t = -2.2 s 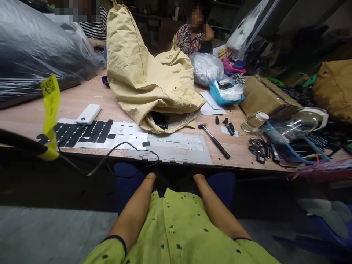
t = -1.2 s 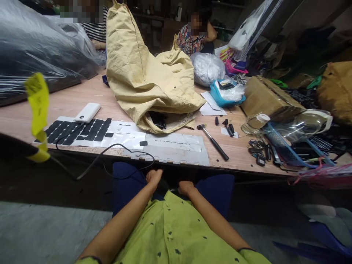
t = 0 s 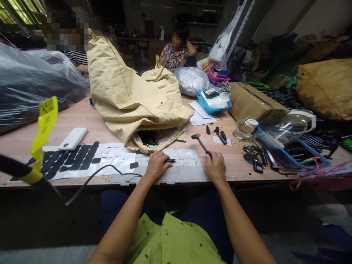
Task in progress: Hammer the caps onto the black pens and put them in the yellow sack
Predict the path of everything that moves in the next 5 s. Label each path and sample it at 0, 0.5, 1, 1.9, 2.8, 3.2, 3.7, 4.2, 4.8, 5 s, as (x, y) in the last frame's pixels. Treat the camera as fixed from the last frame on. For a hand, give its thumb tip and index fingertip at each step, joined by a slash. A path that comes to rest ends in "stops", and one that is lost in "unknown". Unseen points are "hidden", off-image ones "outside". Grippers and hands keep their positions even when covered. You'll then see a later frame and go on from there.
small hammer with black handle: (207, 152) (203, 157) (204, 156) hidden (183, 171) (189, 164) (204, 153) stops
black pen: (169, 161) (168, 162) (168, 162) (170, 163) (169, 163) (170, 163) (190, 220) hidden hidden hidden
left hand: (171, 164)/(170, 161) (167, 164)/(170, 158) (168, 164)/(169, 161) (171, 166)/(169, 162) (169, 165)/(168, 163) (169, 166)/(168, 163) (185, 216)/(185, 213) (179, 203)/(179, 199) (145, 144)/(150, 142) (154, 143)/(157, 139)

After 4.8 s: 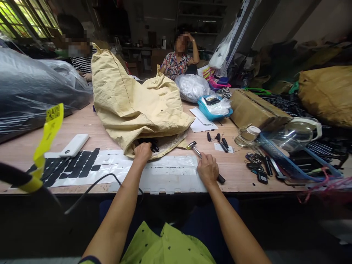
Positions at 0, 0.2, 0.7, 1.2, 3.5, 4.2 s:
small hammer with black handle: (203, 160) (204, 160) (204, 160) (188, 173) (205, 159) (203, 158)
black pen: (152, 147) (154, 149) (169, 165) (169, 169) hidden hidden
left hand: (146, 150)/(151, 148) (155, 149)/(157, 146) (171, 171)/(171, 170) (168, 171)/(170, 168) (179, 226)/(180, 223) (156, 148)/(153, 151)
right hand: (201, 160)/(199, 153) (201, 160)/(199, 153) (202, 159)/(199, 153) (190, 179)/(185, 168) (202, 158)/(199, 151) (200, 158)/(198, 151)

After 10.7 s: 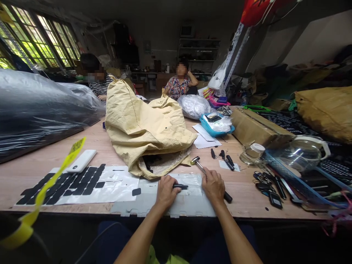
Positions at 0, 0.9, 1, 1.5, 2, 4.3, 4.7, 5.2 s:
small hammer with black handle: (209, 177) (210, 176) (209, 176) (202, 188) (188, 196) (214, 178) stops
right hand: (206, 175)/(202, 168) (205, 175)/(203, 169) (206, 175)/(202, 169) (203, 192)/(198, 182) (194, 203)/(185, 190) (210, 176)/(207, 169) stops

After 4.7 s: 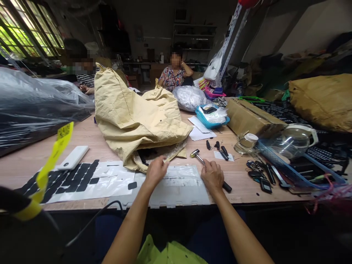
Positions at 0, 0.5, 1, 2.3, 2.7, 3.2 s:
small hammer with black handle: (208, 169) (208, 169) (208, 167) (188, 185) (207, 170) (208, 164)
black pen: hidden hidden (167, 162) (172, 179) (172, 179) (195, 215)
left hand: (168, 164)/(168, 163) (157, 152)/(154, 155) (167, 165)/(168, 163) (173, 182)/(175, 180) (173, 182)/(174, 180) (190, 219)/(193, 215)
right hand: (205, 167)/(202, 160) (205, 167)/(202, 160) (205, 167)/(202, 160) (193, 193)/(183, 181) (203, 169)/(199, 162) (203, 162)/(201, 157)

